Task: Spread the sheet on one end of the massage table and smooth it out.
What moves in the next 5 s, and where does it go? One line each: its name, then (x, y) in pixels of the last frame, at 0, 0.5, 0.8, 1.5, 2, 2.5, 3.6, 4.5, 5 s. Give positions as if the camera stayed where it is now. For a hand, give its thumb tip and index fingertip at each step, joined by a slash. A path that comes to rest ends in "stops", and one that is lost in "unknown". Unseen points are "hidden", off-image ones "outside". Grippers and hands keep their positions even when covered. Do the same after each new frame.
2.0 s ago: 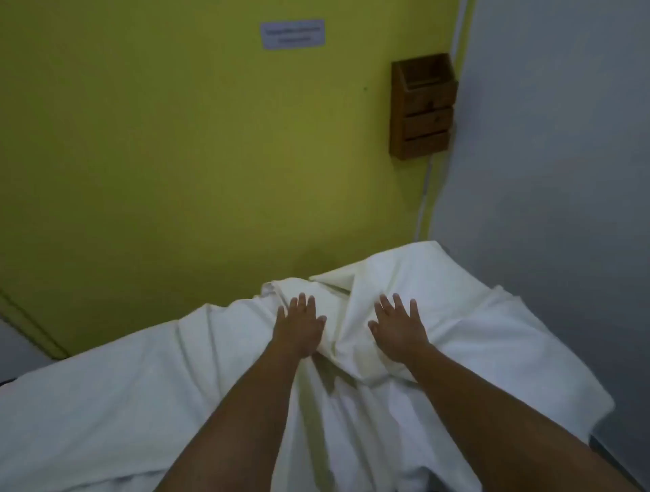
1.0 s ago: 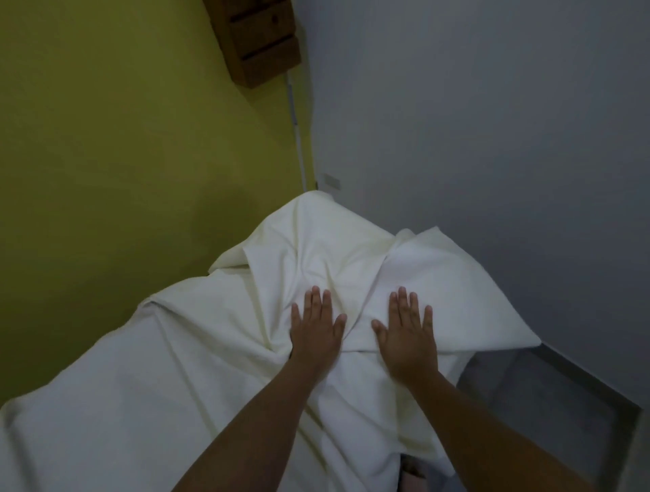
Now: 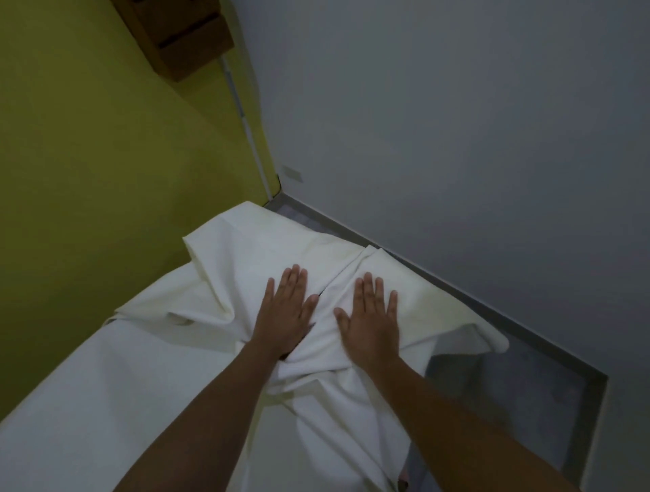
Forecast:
white sheet: (274, 380) (290, 369) (283, 365) (267, 337) (266, 339) (275, 346) (239, 342) (262, 312) (262, 312)
left hand: (313, 296)/(301, 269) (319, 274)/(303, 252) (302, 271)/(284, 251) (251, 207)/(237, 194) (278, 222)/(268, 206) (294, 227)/(279, 214) (357, 305)/(341, 278) (486, 288)/(459, 275) (444, 223)/(423, 211)
right hand: (339, 305)/(362, 280) (402, 280)/(410, 254) (330, 273)/(345, 252) (334, 266)/(349, 248) (335, 264)/(350, 251) (348, 285)/(371, 274) (417, 301)/(434, 279) (519, 297)/(514, 273) (468, 224)/(461, 210)

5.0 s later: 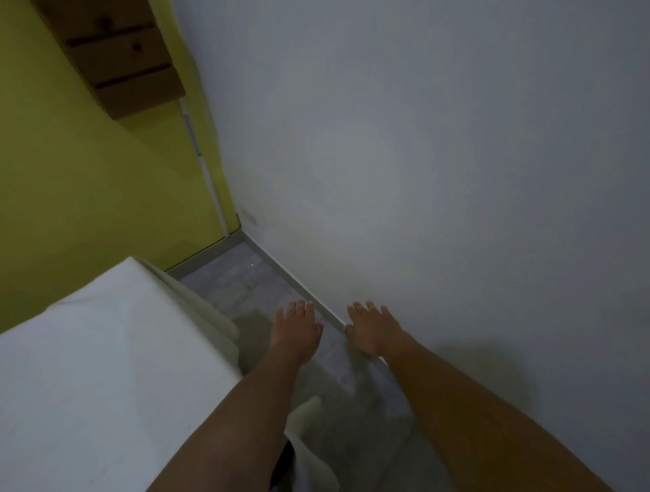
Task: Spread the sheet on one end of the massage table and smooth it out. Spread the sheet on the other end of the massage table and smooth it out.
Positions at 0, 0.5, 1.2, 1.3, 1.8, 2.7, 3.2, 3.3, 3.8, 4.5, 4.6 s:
white sheet: (117, 385) (117, 385) (117, 385) (117, 385) (117, 385) (117, 385) (117, 385) (117, 385) (117, 385) outside outside
left hand: (319, 318)/(308, 299) (308, 257)/(292, 251) (203, 217)/(182, 218) (182, 210)/(160, 211) (96, 198)/(75, 204) outside outside outside outside outside outside
right hand: (346, 323)/(349, 303) (328, 249)/(324, 238) (221, 201)/(214, 194) (200, 193)/(193, 187) (120, 181)/(112, 180) outside outside outside outside outside outside

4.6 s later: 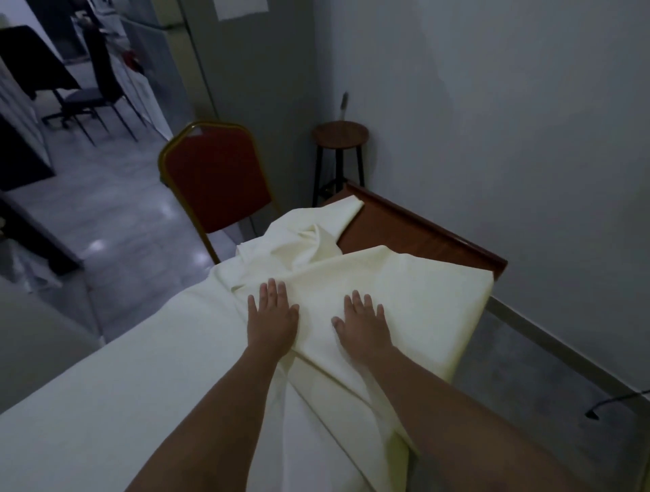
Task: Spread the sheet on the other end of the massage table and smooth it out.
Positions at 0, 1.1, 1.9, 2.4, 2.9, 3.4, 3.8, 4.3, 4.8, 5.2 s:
white sheet: (218, 355) (285, 333) (285, 329) (299, 311) (270, 316) (280, 291) (270, 298) (273, 279) (284, 282) (286, 274)
left hand: (294, 302)/(279, 280) (395, 290)/(389, 265) (373, 257)/(349, 242) (375, 258)/(353, 244) (347, 251)/(331, 239) (353, 211)/(337, 204) (336, 213)/(320, 207) (338, 188)/(337, 173) (362, 200)/(346, 189) (370, 191)/(353, 184)
right hand: (336, 315)/(348, 293) (440, 288)/(453, 270) (437, 268)/(438, 255) (438, 252)/(438, 233) (389, 247)/(397, 237) (386, 236)/(391, 226) (380, 222)/(385, 213) (392, 229)/(392, 209) (397, 205)/(402, 198) (402, 211)/(406, 202)

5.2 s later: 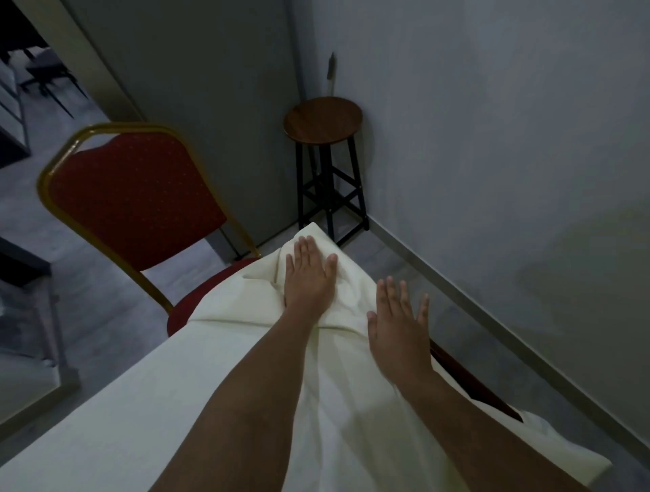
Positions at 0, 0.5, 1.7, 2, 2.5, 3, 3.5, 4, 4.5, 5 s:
white sheet: (203, 380) (204, 380) (213, 365) (196, 376) (241, 379) (265, 427) (264, 437) (280, 427) (286, 420) (287, 416)
left hand: (329, 257)/(307, 238) (360, 244)/(345, 220) (342, 257)/(327, 235) (343, 266)/(329, 242) (369, 290)/(355, 263) (457, 403)/(445, 354) (457, 424)/(449, 374) (479, 417)/(464, 358) (471, 414)/(456, 358) (443, 393)/(423, 337)
right hand: (373, 310)/(385, 283) (424, 304)/(420, 277) (388, 305)/(393, 281) (403, 287)/(413, 265) (413, 369)/(429, 348) (487, 464)/(504, 422) (536, 474)/(534, 443) (556, 452)/(546, 436) (507, 422)/(511, 414) (597, 368)/(585, 351)

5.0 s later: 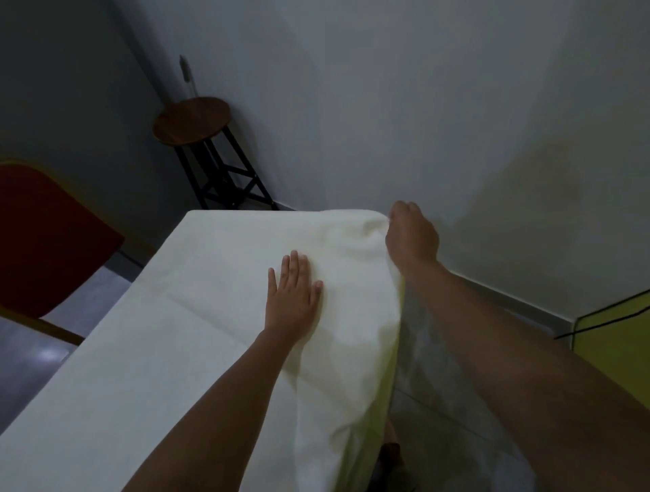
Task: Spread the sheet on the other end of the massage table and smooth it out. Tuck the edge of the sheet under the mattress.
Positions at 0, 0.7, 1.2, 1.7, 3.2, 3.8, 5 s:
white sheet: (203, 345) (184, 359) (195, 353) (200, 387) (180, 351) (211, 375) (214, 358)
left hand: (316, 282)/(300, 254) (314, 280)/(296, 254) (316, 276)/(294, 250) (331, 288)/(306, 267) (266, 239)/(243, 228) (279, 245)/(252, 247) (292, 243)/(261, 273)
right hand: (403, 226)/(396, 219) (363, 279)/(361, 263) (349, 288)/(362, 261) (364, 295)/(364, 270) (320, 271)/(319, 246) (339, 241)/(334, 221) (251, 224)/(237, 227)

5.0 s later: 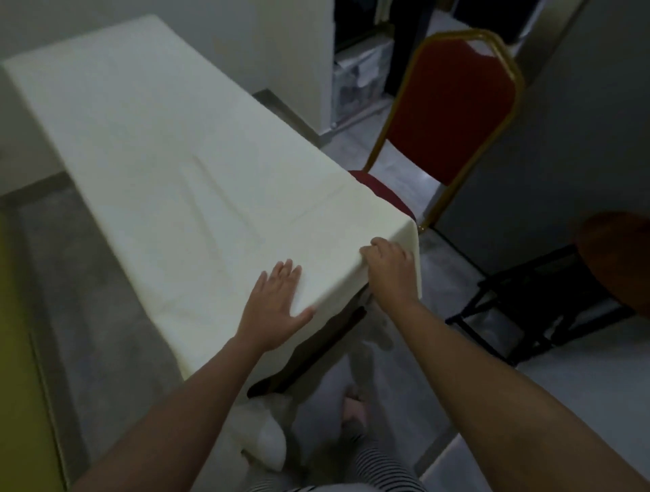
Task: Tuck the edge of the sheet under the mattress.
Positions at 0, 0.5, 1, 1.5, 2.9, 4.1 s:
white sheet: (208, 198) (255, 227) (273, 230) (263, 221) (286, 181) (266, 204)
left hand: (314, 304)/(297, 264) (299, 334)/(291, 318) (334, 358)/(305, 341) (306, 302)/(289, 286) (413, 203)/(401, 196) (404, 205)/(399, 202)
right hand: (374, 275)/(368, 258) (382, 257)/(378, 259) (414, 296)/(407, 279) (406, 248)/(400, 228) (410, 251)/(405, 253) (412, 262)/(411, 256)

